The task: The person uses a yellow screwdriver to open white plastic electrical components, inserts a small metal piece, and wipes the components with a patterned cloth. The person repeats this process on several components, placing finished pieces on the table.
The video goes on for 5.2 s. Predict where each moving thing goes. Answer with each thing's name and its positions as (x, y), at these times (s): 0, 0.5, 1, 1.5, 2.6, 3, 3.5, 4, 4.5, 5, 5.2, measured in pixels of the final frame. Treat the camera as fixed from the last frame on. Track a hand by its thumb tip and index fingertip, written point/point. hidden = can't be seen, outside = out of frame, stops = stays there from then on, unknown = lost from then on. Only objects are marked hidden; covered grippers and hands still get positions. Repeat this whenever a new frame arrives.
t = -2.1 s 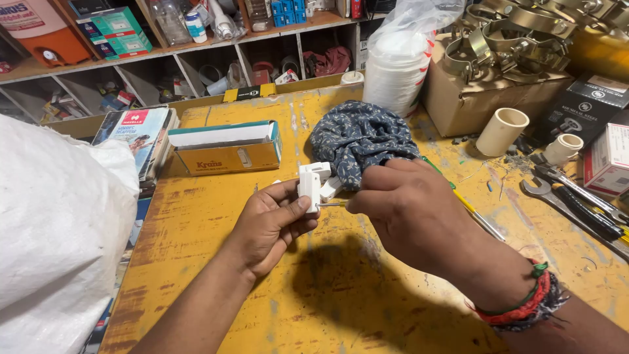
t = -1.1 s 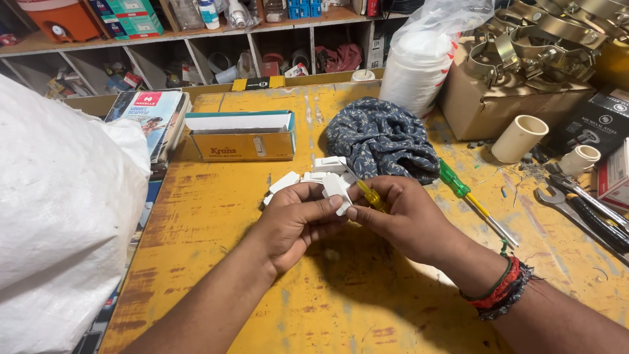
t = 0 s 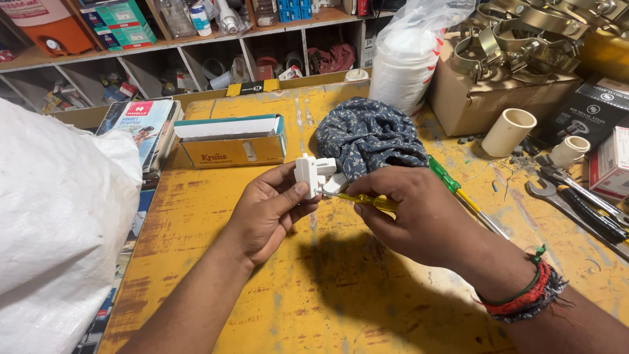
white plastic switch: (307, 178) (316, 186) (341, 204) (341, 190) (338, 204) (334, 207) (333, 203) (339, 200) (338, 189) (336, 187) (329, 187)
yellow screwdriver: (368, 201) (380, 171) (364, 183) (373, 175) (366, 187) (363, 190) (360, 195) (365, 185) (375, 174) (374, 177) (367, 180)
left hand: (302, 186)/(310, 167) (314, 193)/(320, 176) (338, 216)/(341, 200) (328, 206)/(322, 184) (331, 208)/(319, 174) (327, 210)/(303, 192) (328, 207)/(307, 197) (334, 212)/(321, 194) (326, 205)/(326, 180) (320, 193)/(329, 179) (330, 201)/(334, 186)
right hand: (358, 208)/(352, 195) (378, 180)/(383, 165) (348, 205)/(341, 191) (354, 192)/(351, 178) (346, 210)/(340, 198) (343, 214)/(338, 203) (336, 218)/(333, 195) (343, 212)/(338, 193) (355, 195)/(351, 182) (355, 202)/(353, 185) (347, 205)/(349, 192)

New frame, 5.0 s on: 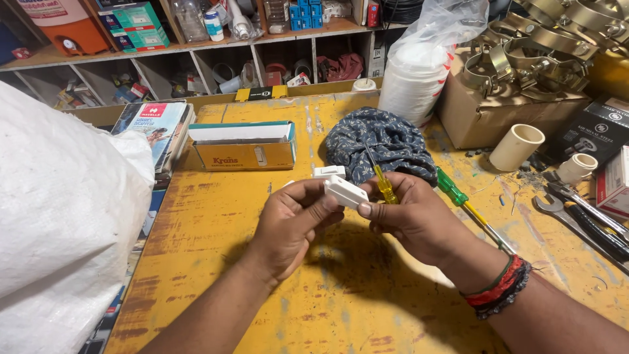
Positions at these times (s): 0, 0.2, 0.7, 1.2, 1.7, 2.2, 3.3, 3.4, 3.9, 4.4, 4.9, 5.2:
white plastic switch: (346, 193) (339, 193) (322, 186) (330, 191) (351, 223) (349, 225) (349, 207) (351, 209) (352, 212) (309, 173) (315, 180) (318, 183)
yellow screwdriver: (383, 184) (376, 187) (391, 172) (391, 181) (377, 218) (379, 218) (386, 193) (387, 193) (382, 198) (381, 195) (376, 202) (380, 205)
left hand: (330, 198)/(339, 185) (340, 206)/(343, 192) (324, 195)/(330, 185) (328, 201)/(339, 193) (349, 233)/(358, 227) (344, 231)/(355, 230) (348, 226)/(347, 202) (348, 229)/(349, 206) (347, 230)/(349, 207) (306, 188)/(309, 164) (315, 193)/(317, 165) (317, 197)/(319, 170)
right hand: (364, 208)/(362, 191) (356, 211)/(358, 199) (379, 185)/(372, 175) (381, 200)/(383, 179) (356, 252)/(346, 195) (354, 253)/(349, 207) (360, 209)/(352, 199) (360, 207)/(354, 201) (356, 210)/(356, 208) (373, 204)/(371, 189) (370, 211)/(367, 199) (373, 214)/(373, 201)

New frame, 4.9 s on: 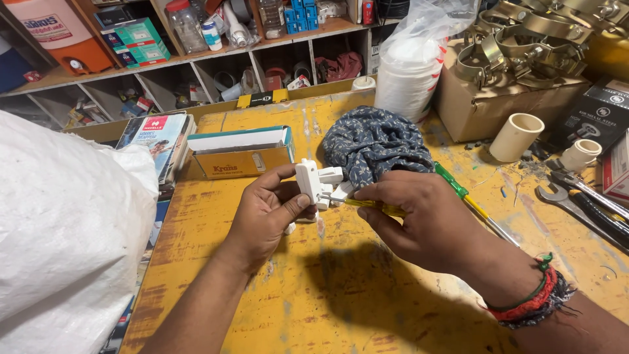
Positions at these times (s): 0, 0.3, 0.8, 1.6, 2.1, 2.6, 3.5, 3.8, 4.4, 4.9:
white plastic switch: (309, 184) (312, 187) (318, 190) (322, 195) (311, 194) (319, 200) (324, 207) (318, 199) (343, 214) (344, 211)
yellow screwdriver: (369, 204) (373, 206) (377, 211) (354, 214) (375, 208) (363, 197) (364, 203) (366, 205) (375, 195) (371, 197)
left hand: (309, 198)/(311, 169) (311, 201)/(313, 173) (316, 206)/(317, 178) (322, 210)/(322, 184) (306, 187)/(314, 182) (313, 193)/(317, 192) (324, 202)/(324, 199) (317, 198)/(317, 189) (350, 227)/(345, 194) (344, 223)/(343, 210)
right hand: (363, 213)/(359, 201) (365, 216)/(365, 203) (360, 224)/(365, 200) (361, 211)/(365, 226) (363, 215)/(364, 208) (370, 211)/(363, 200) (375, 214)/(369, 207) (371, 195)/(366, 212) (358, 211)/(347, 210) (359, 213)/(344, 197)

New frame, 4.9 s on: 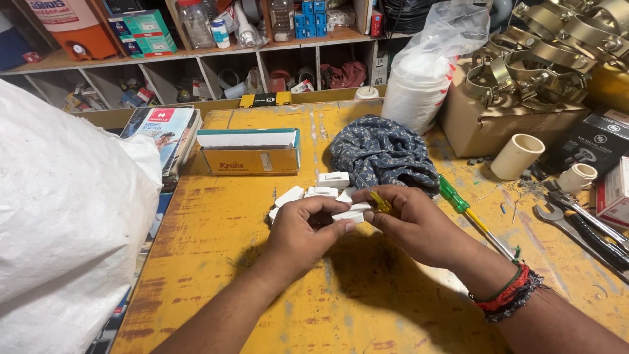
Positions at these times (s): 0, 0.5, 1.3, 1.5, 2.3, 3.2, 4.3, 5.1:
white plastic switch: (351, 213) (353, 212) (340, 224) (344, 224) (346, 229) (349, 234) stops
yellow screwdriver: (379, 202) (380, 206) (382, 275) stops
thin metal wire: (515, 209) (515, 209) hidden hidden (496, 212) (397, 181) (389, 204) (391, 208)
left hand: (350, 225)/(349, 212) (344, 217)/(342, 211) (336, 214)/(340, 200) (342, 214)/(349, 201) (343, 218)/(350, 203) (346, 225)/(357, 210) (354, 224)/(361, 211) (352, 225)/(362, 214)
right hand: (366, 216)/(351, 200) (367, 221)/(357, 202) (472, 151)/(471, 143) (490, 180)/(474, 173) (492, 190)/(495, 185) (400, 179)/(397, 186) (373, 221)/(372, 216) (371, 224)/(372, 219)

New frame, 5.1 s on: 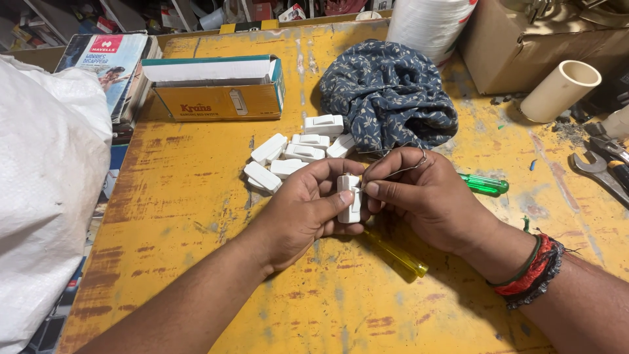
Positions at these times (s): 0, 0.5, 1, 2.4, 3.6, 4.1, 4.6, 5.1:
left hand: (350, 189)/(363, 174) (351, 189)/(364, 172) (343, 184)/(363, 177) (343, 186)/(361, 183) (343, 187)/(359, 182) (357, 209)/(365, 184) stops

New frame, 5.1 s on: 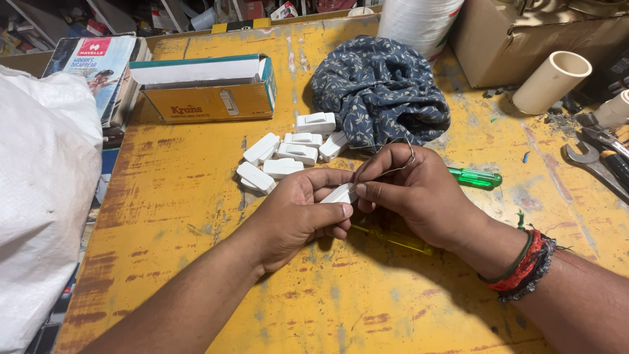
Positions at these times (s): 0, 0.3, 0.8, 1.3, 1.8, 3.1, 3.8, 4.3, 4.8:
white plastic switch: (339, 197) (338, 197) (337, 196) (337, 196) (338, 196) (336, 196) (337, 197) (346, 183) (337, 158)
thin metal wire: (398, 167) (398, 168) (398, 166) (398, 167) (400, 167) (398, 170) (398, 169) (449, 154) (514, 133)
left hand: (349, 209)/(359, 182) (348, 209)/(358, 185) (346, 209)/(358, 183) (347, 209)/(356, 184) (346, 207)/(357, 182) (346, 207)/(357, 183) (346, 209)/(356, 182) (348, 196)/(361, 166) (342, 170)/(348, 134)
right hand: (363, 188)/(367, 183) (363, 188)/(368, 182) (363, 187)/(366, 182) (362, 188)/(365, 185) (362, 187)/(365, 183) (359, 191)/(360, 187) (359, 192)/(360, 188) (468, 150)/(468, 121) (326, 224)/(315, 133)

